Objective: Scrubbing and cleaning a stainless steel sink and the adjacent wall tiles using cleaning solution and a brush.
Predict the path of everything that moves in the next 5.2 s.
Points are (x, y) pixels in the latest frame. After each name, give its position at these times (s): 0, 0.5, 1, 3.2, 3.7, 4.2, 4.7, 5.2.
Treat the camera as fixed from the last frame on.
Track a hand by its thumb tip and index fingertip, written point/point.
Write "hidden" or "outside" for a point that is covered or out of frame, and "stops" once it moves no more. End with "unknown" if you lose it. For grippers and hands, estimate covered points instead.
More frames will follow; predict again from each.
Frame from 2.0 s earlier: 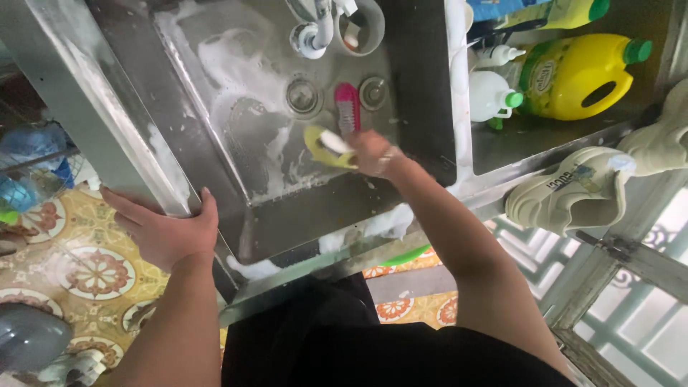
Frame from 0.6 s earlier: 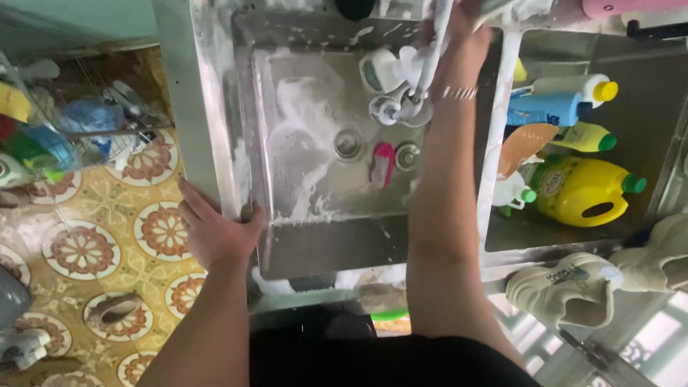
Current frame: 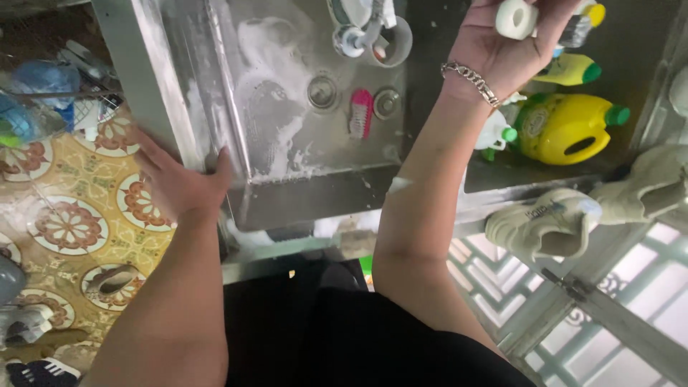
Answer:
white scrub brush: (549, 3) (642, 122) outside outside outside (373, 246) (371, 213) (380, 209)
purple cloth: hidden hidden hidden outside outside (81, 357) (88, 335) (94, 339)
left hand: (221, 156)/(132, 136) (176, 253)/(253, 178) (249, 243)/(284, 195) outside outside (16, 376)/(30, 358) (10, 357)/(25, 341) (6, 373)/(25, 342)

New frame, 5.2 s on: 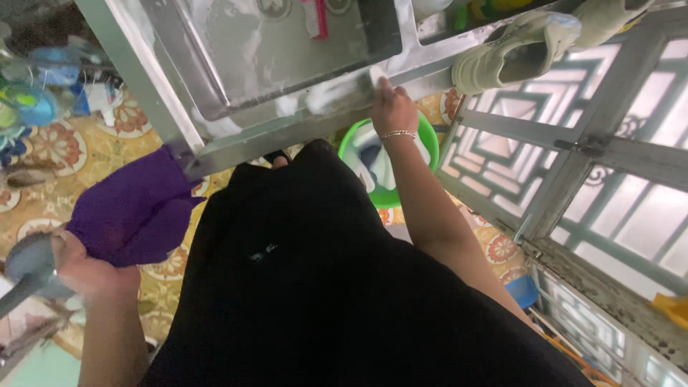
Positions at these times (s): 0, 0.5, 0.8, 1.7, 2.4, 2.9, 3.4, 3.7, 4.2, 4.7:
white scrub brush: (378, 78) (357, 84) (378, 85) (372, 77) (369, 69) (425, 49) (435, 9) (437, 12) (431, 18) (424, 63)
purple cloth: (134, 212) (136, 232) (128, 241) (134, 254) (142, 276) (161, 302) (198, 296) (215, 293) (223, 281) (201, 256)
left hand: (65, 228)/(76, 208) (67, 253)/(102, 217) (68, 251)/(76, 238) (96, 251)/(102, 249) (117, 268)/(120, 274) (152, 302)/(142, 295) (191, 316)/(185, 300) (190, 295)/(185, 283) (197, 280)/(193, 287) (173, 246)/(175, 252)
right hand: (372, 93)/(374, 84) (350, 113)/(354, 89) (366, 98)/(367, 96) (363, 100)/(367, 80) (376, 87)/(378, 75) (418, 59)/(419, 56) (435, 26)/(437, 14) (435, 29)/(436, 13) (433, 28)/(433, 12) (418, 87)/(418, 67)

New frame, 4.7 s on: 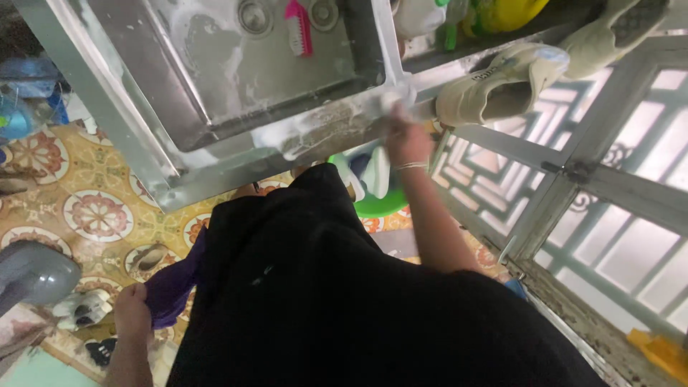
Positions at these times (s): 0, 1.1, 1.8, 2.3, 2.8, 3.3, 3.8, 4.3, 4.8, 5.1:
white scrub brush: (389, 103) (300, 155) (327, 124) (292, 146) (214, 178) (188, 173) (173, 179) (126, 139) (55, 58) (68, 92)
purple cloth: (172, 288) (93, 312) (112, 279) (122, 295) (124, 308) (107, 312) (90, 290) (96, 322) (2, 257) outside
left hand: (142, 281)/(145, 285) (69, 300)/(78, 298) (86, 277)/(95, 282) (98, 287)/(100, 287) (93, 305)/(103, 303) (77, 305)/(83, 306) (55, 301)/(60, 297) (59, 316)/(69, 317) outside outside
right hand: (384, 127)/(384, 107) (301, 175)/(302, 155) (316, 154)/(322, 132) (293, 165)/(297, 144) (239, 187)/(233, 162) (208, 188)/(206, 165) (175, 194)/(174, 177) (137, 150)/(135, 126) (62, 77)/(69, 58) (64, 105)/(72, 83)

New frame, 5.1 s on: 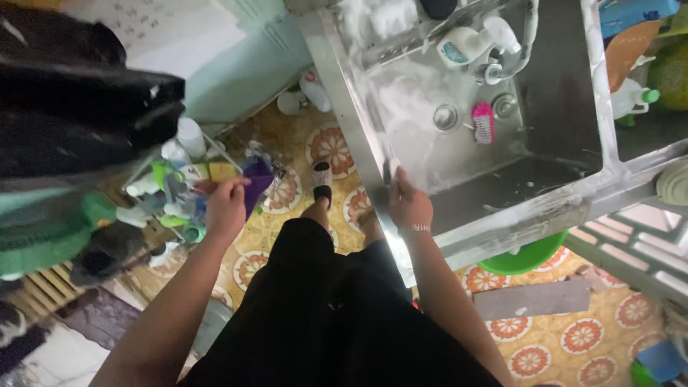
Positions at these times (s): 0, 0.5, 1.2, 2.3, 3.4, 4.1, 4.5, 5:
white scrub brush: (393, 172) (357, 146) (355, 12) (342, 4) outside outside outside outside
purple cloth: (256, 183) (262, 66) (296, 33) (309, 18) (307, 22) (314, 12) stops
left hand: (242, 187)/(248, 183) (261, 44)/(254, 19) outside outside outside outside stops
right hand: (391, 181)/(395, 166) (358, 154)/(364, 140) (350, 25)/(355, 25) (339, 9)/(346, 8) outside outside outside outside

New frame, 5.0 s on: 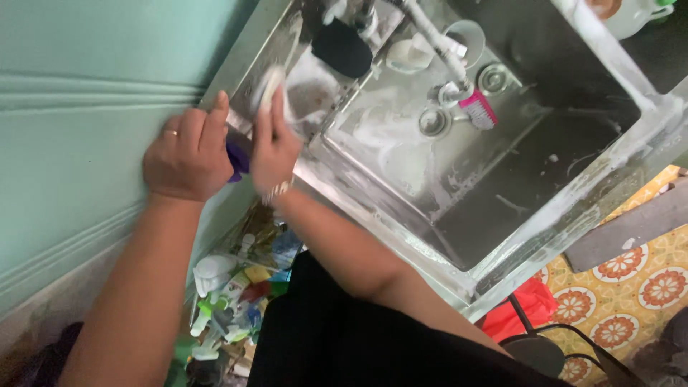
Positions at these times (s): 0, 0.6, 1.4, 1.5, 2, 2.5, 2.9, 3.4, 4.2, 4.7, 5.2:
white scrub brush: (270, 87) (315, 14) outside outside (316, 18) outside outside (439, 41) (415, 29) (377, 4) (370, 14)
purple cloth: (237, 160) (242, 161) (238, 168) (239, 164) (242, 167) (244, 166) (244, 169) (237, 168) (250, 168) stops
left hand: (219, 120)/(219, 94) (220, 123)/(222, 96) (216, 131)/(218, 103) (216, 130)/(218, 101) (219, 131)/(222, 104) (223, 134)/(226, 109) (224, 135)/(225, 109) (217, 134)/(217, 107) (231, 135)/(231, 112) stops
right hand: (271, 97)/(289, 73) (296, 48)/(318, 25) outside (321, 12)/outside (314, 29)/(328, 9) outside (324, 6)/outside (418, 68)/(454, 35) (406, 69)/(448, 37) (373, 50)/(409, 13) (375, 54)/(408, 19)

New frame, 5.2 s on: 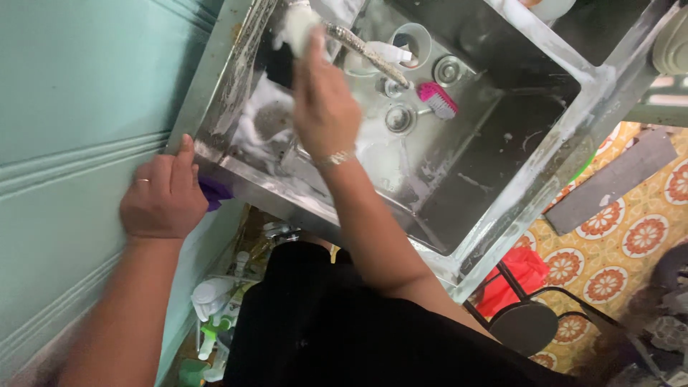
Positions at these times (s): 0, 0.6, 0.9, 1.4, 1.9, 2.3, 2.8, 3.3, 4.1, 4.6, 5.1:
white scrub brush: (301, 29) (291, 29) (295, 28) (303, 24) (368, 64) (339, 44) (447, 52) (395, 83) (376, 104) (298, 92) (313, 95)
purple cloth: (214, 191) (209, 191) (207, 188) (204, 189) (205, 196) (213, 197) (215, 203) (218, 202) (215, 198) (204, 206) (203, 205)
black scouring pad: (281, 67) (281, 67) (281, 67) (281, 67) (281, 67) (281, 67) (281, 67) (281, 67) (281, 67) (281, 67) (292, 101)
left hand: (189, 161)/(186, 138) (184, 161)/(182, 137) (180, 158)/(176, 138) (182, 162)/(179, 137) (182, 162)/(177, 140) (189, 167)/(184, 144) (187, 166)/(185, 151) (193, 171)/(191, 152) (183, 171)/(179, 150) (181, 169)/(175, 151) (176, 166)/(174, 146)
right hand: (315, 65)/(337, 31) (306, 58)/(306, 31) (311, 57)/(305, 28) (310, 56)/(306, 26) (359, 86)/(383, 60) (339, 79)/(362, 47) (424, 59)/(433, 65) (389, 106)/(402, 93) (368, 124)/(383, 110) (288, 119)/(302, 91) (311, 114)/(330, 101)

